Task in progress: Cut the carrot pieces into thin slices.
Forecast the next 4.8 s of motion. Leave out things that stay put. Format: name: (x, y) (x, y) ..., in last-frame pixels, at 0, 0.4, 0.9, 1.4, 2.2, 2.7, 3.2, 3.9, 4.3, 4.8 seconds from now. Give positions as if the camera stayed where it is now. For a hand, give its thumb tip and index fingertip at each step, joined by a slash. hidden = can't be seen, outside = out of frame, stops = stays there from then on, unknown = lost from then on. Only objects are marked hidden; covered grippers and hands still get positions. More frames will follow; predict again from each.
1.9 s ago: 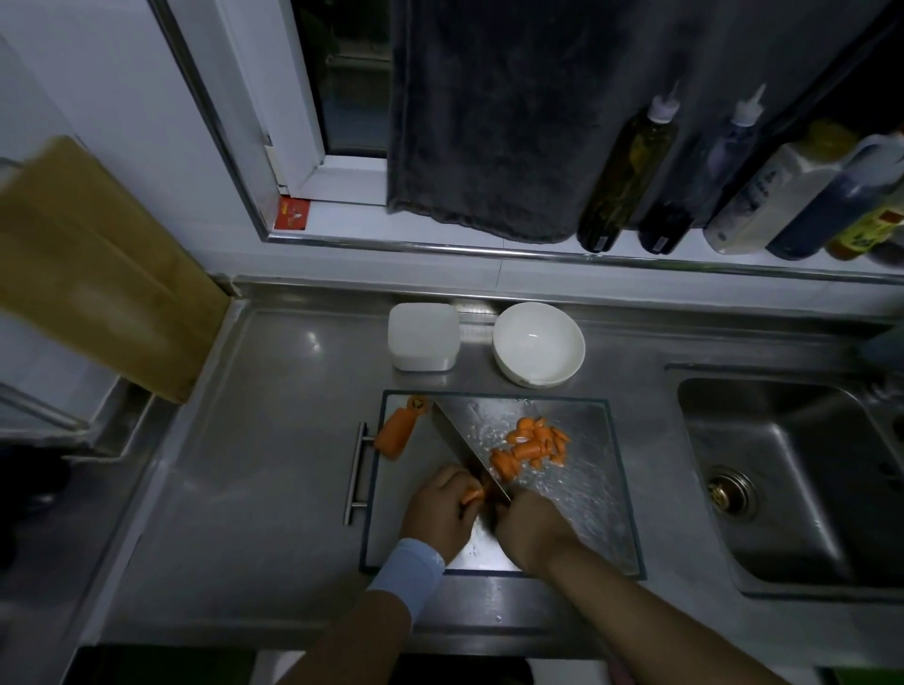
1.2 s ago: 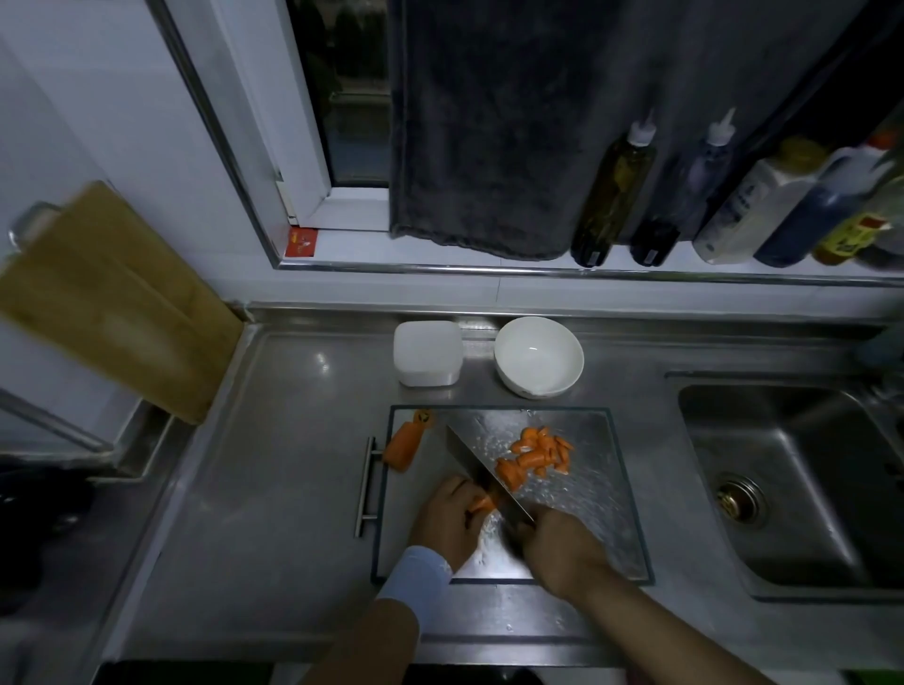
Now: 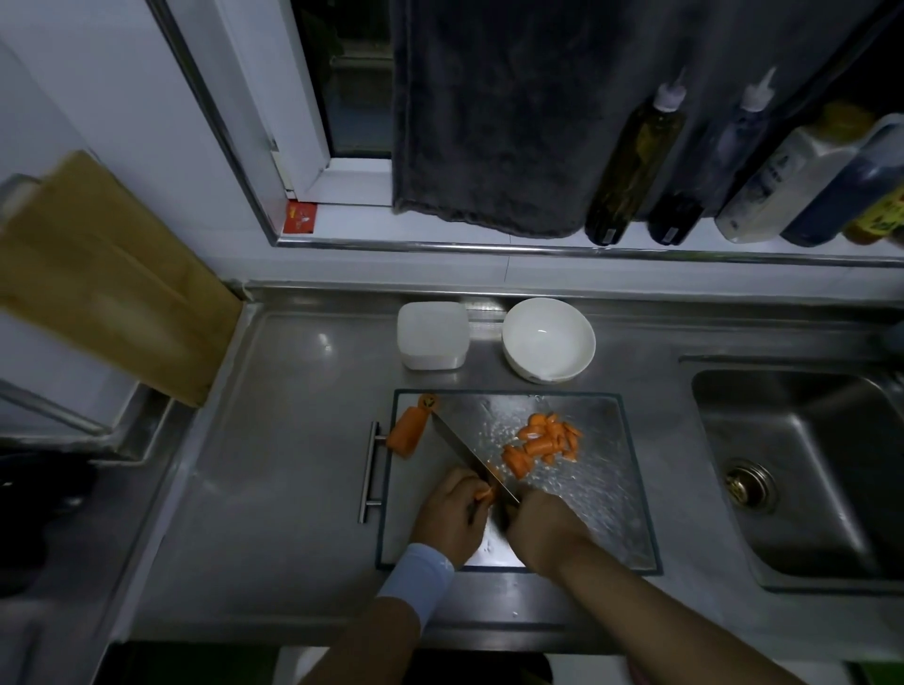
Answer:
left hand: (489, 496)/(493, 493) (486, 499)/(489, 496) (483, 501)/(485, 500) stops
right hand: (502, 501)/(505, 504) (513, 514)/(516, 520) (516, 528)/(521, 525) (502, 512)/(504, 507) (514, 531)/(518, 530) (513, 530)/(517, 527) (497, 508)/(501, 511) (496, 522)/(507, 532) (507, 529)/(511, 525) (489, 508)/(492, 507)

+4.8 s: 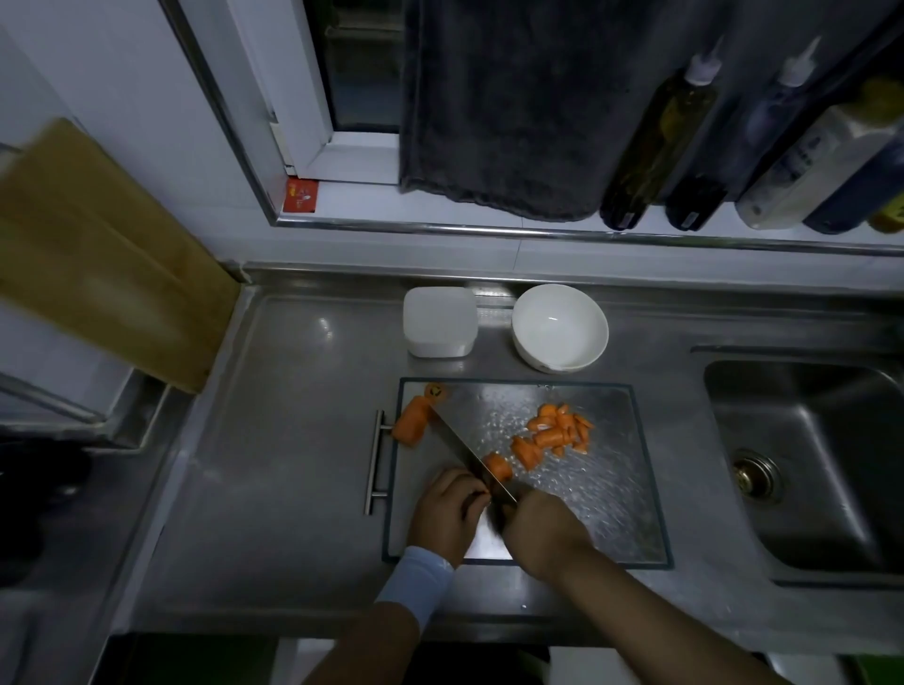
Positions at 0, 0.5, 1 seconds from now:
kitchen knife: (472, 455) (513, 432) (490, 436)
left hand: (485, 494)/(487, 494) (505, 469)/(510, 469) (420, 412)/(409, 413)
right hand: (500, 501)/(501, 499) (540, 476)/(545, 481) (515, 478)/(519, 488)

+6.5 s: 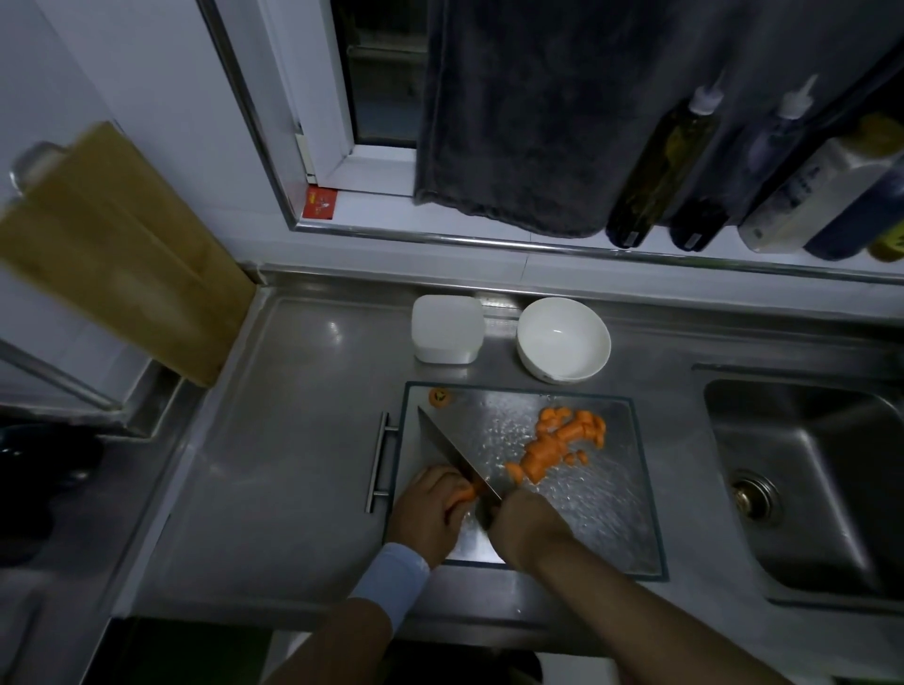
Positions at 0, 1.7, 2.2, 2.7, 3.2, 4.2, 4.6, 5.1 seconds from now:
right hand: (497, 510)/(506, 504) (516, 529)/(515, 517) unknown

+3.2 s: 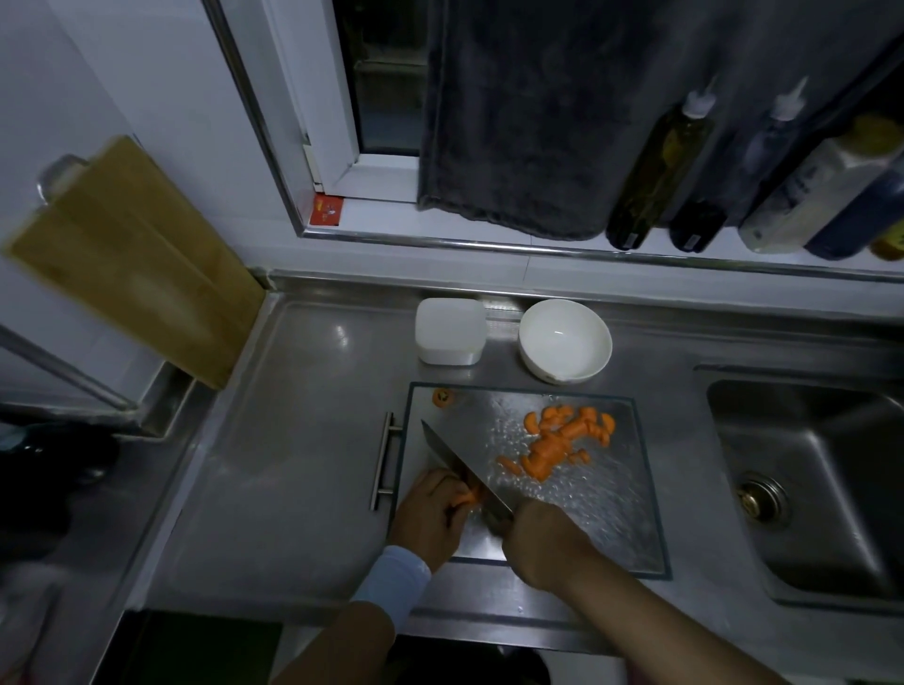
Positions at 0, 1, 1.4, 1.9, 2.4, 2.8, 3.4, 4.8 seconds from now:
kitchen knife: (466, 469) (448, 455) (475, 460) (473, 457) (471, 454) (462, 444) (473, 466) (462, 445)
right hand: (515, 529)/(517, 524) (482, 509)/(489, 512) (504, 510)/(508, 516) unknown

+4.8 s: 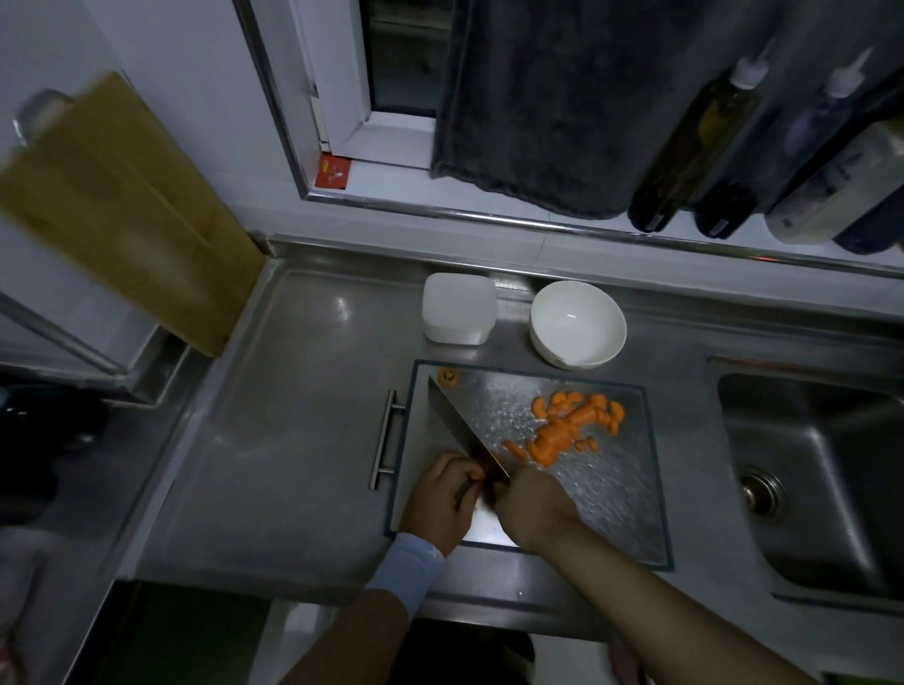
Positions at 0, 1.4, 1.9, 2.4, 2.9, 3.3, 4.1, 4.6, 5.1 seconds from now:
kitchen knife: (469, 428) (471, 444) (468, 431) (465, 432) (466, 445) (474, 452) (470, 451) (467, 447) (452, 428)
right hand: (495, 481)/(491, 465) (493, 497)/(498, 502) (490, 488)/(498, 494) (491, 484)/(496, 491) (492, 502)/(503, 504) (503, 509)/(512, 507) (508, 513)/(513, 509) (503, 508)/(510, 501) (478, 478)/(480, 469)

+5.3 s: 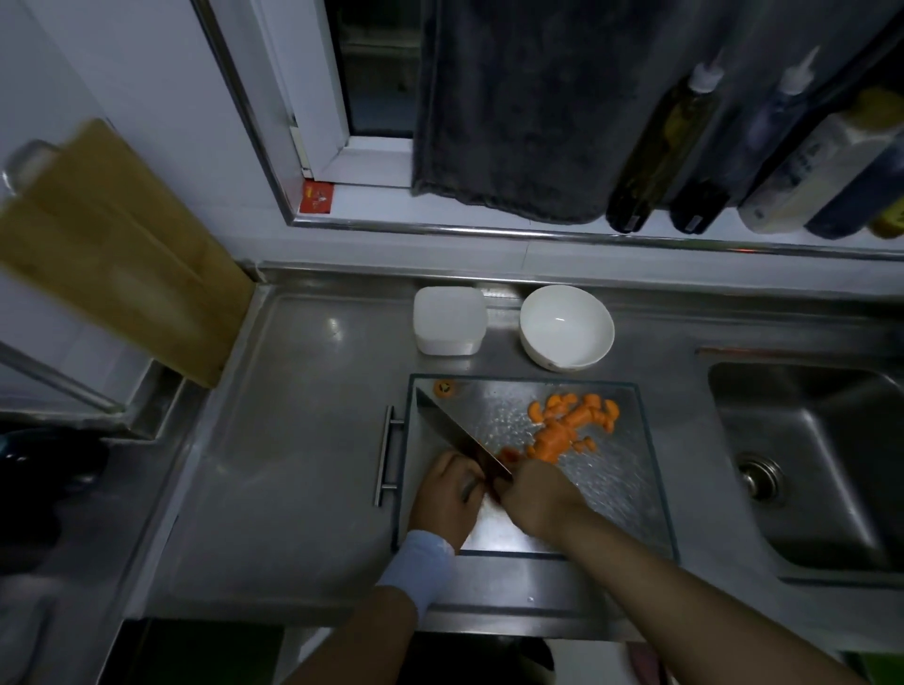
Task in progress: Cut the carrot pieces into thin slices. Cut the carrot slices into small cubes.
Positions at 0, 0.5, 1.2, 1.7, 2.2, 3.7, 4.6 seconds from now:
kitchen knife: (463, 435) (508, 436) (518, 461) (511, 456) (604, 404) (538, 413) (576, 429)
pile of carrot slices: (566, 425) (559, 428) (580, 412) (561, 414) (549, 435) (476, 408) (474, 426)
left hand: (478, 484)/(481, 480) (420, 394)/(433, 389) (559, 440)/(565, 435) (487, 431)/(496, 421) (481, 368)/(497, 366) (485, 436)/(492, 414) (535, 465)/(541, 462)
right hand: (492, 475)/(491, 474) (573, 462)/(574, 433) (584, 469)/(569, 442) (586, 468)/(577, 428) (653, 455)/(654, 461) (555, 459)/(557, 475) (602, 472)/(601, 479)

